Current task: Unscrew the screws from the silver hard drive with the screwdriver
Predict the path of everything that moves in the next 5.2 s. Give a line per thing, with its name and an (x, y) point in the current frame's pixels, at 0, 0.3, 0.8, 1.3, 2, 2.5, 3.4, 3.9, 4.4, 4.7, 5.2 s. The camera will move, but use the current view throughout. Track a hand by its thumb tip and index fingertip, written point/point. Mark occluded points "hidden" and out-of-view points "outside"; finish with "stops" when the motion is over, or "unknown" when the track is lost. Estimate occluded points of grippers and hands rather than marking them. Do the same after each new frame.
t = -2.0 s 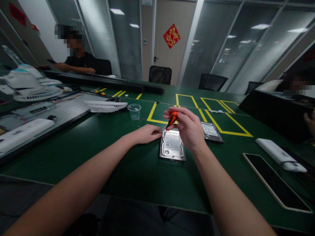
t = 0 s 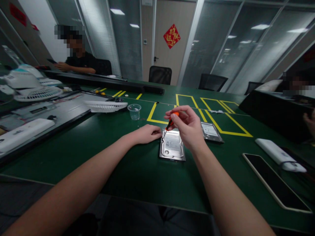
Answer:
right hand: (172, 115)/(173, 113) (176, 113)/(170, 110) (173, 115)/(171, 111) (172, 115)/(173, 113) (176, 113)/(170, 108) (174, 114)/(170, 111) (173, 114)/(169, 110) (172, 115)/(170, 110) (171, 116)/(169, 111) stops

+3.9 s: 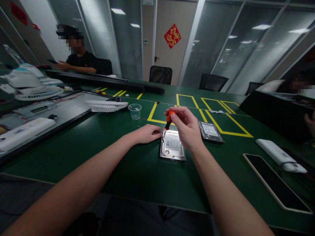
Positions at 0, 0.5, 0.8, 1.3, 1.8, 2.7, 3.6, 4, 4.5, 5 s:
red and black screwdriver: (168, 123) (169, 122) (168, 123) (166, 123) (162, 123) (170, 124) stops
right hand: (172, 115)/(170, 110) (172, 116)/(169, 111) (174, 114)/(169, 110) (170, 117)/(167, 111) (163, 118)/(158, 111) (174, 122)/(172, 110) (170, 124)/(169, 111) stops

